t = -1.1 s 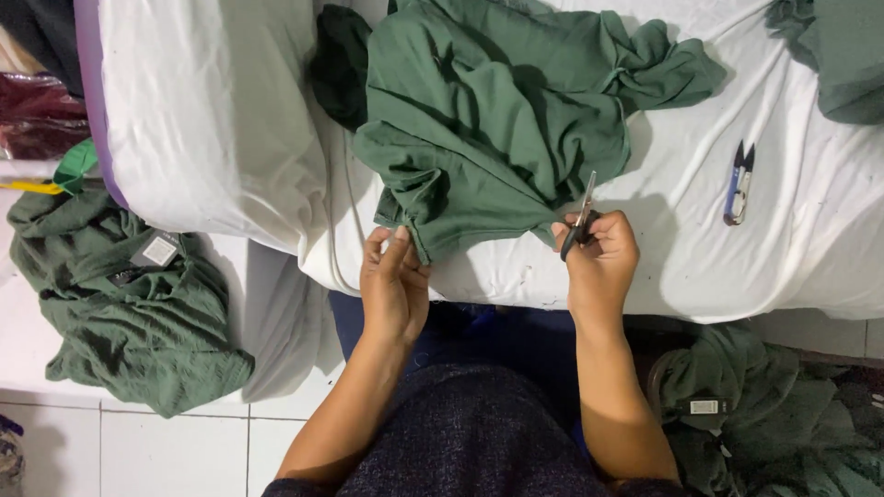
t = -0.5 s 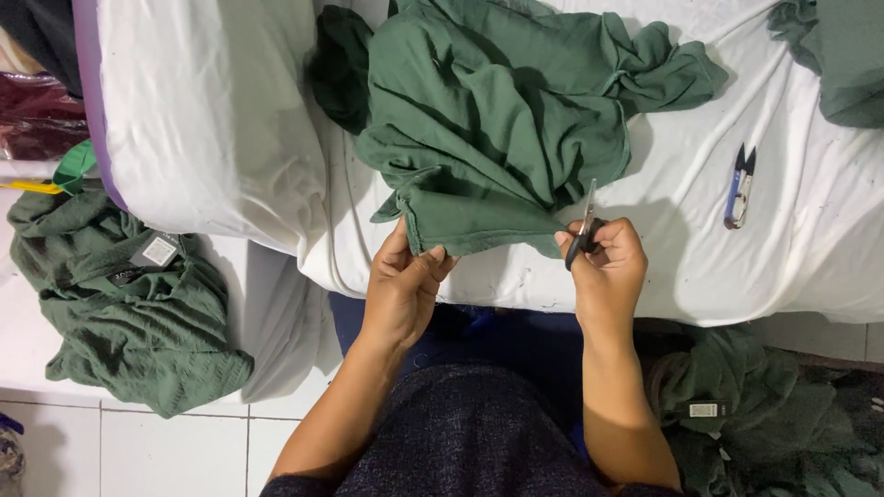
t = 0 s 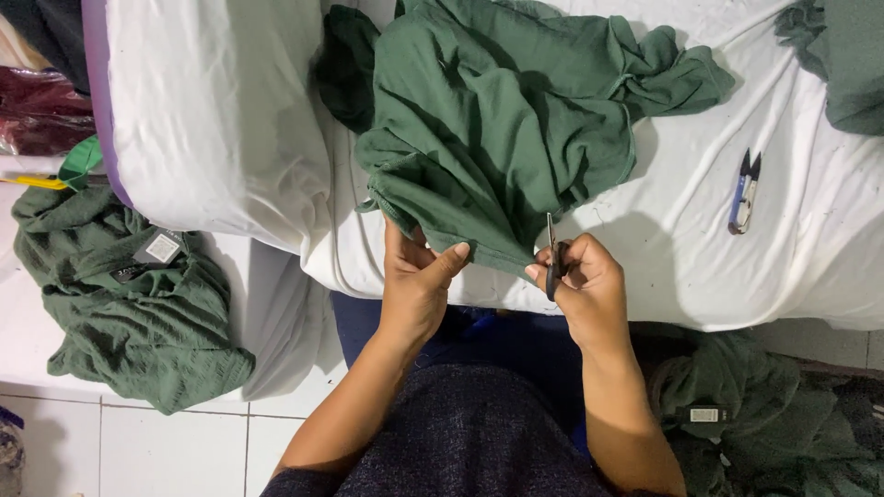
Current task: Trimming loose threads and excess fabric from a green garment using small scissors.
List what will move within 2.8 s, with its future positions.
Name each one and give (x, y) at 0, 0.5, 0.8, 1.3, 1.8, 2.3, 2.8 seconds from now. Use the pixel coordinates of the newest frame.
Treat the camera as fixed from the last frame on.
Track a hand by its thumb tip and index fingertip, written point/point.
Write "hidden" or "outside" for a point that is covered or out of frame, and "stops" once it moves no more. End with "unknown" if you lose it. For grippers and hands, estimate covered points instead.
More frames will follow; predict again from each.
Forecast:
small black-handled scissors: (554, 257) (536, 258) (517, 261) (503, 241) (508, 259) (496, 270) (495, 268)
left hand: (461, 240)/(405, 177) (431, 235)/(416, 211) (438, 245)/(367, 208) (419, 228)/(347, 205) (440, 242)/(405, 196) (446, 251)/(410, 202) (449, 250)/(413, 198)
right hand: (523, 267)/(555, 271) (521, 275)/(555, 266) (523, 282)/(545, 267) (479, 266)/(509, 257) (502, 279)/(527, 270) (506, 293)/(523, 270) (501, 285)/(531, 270)

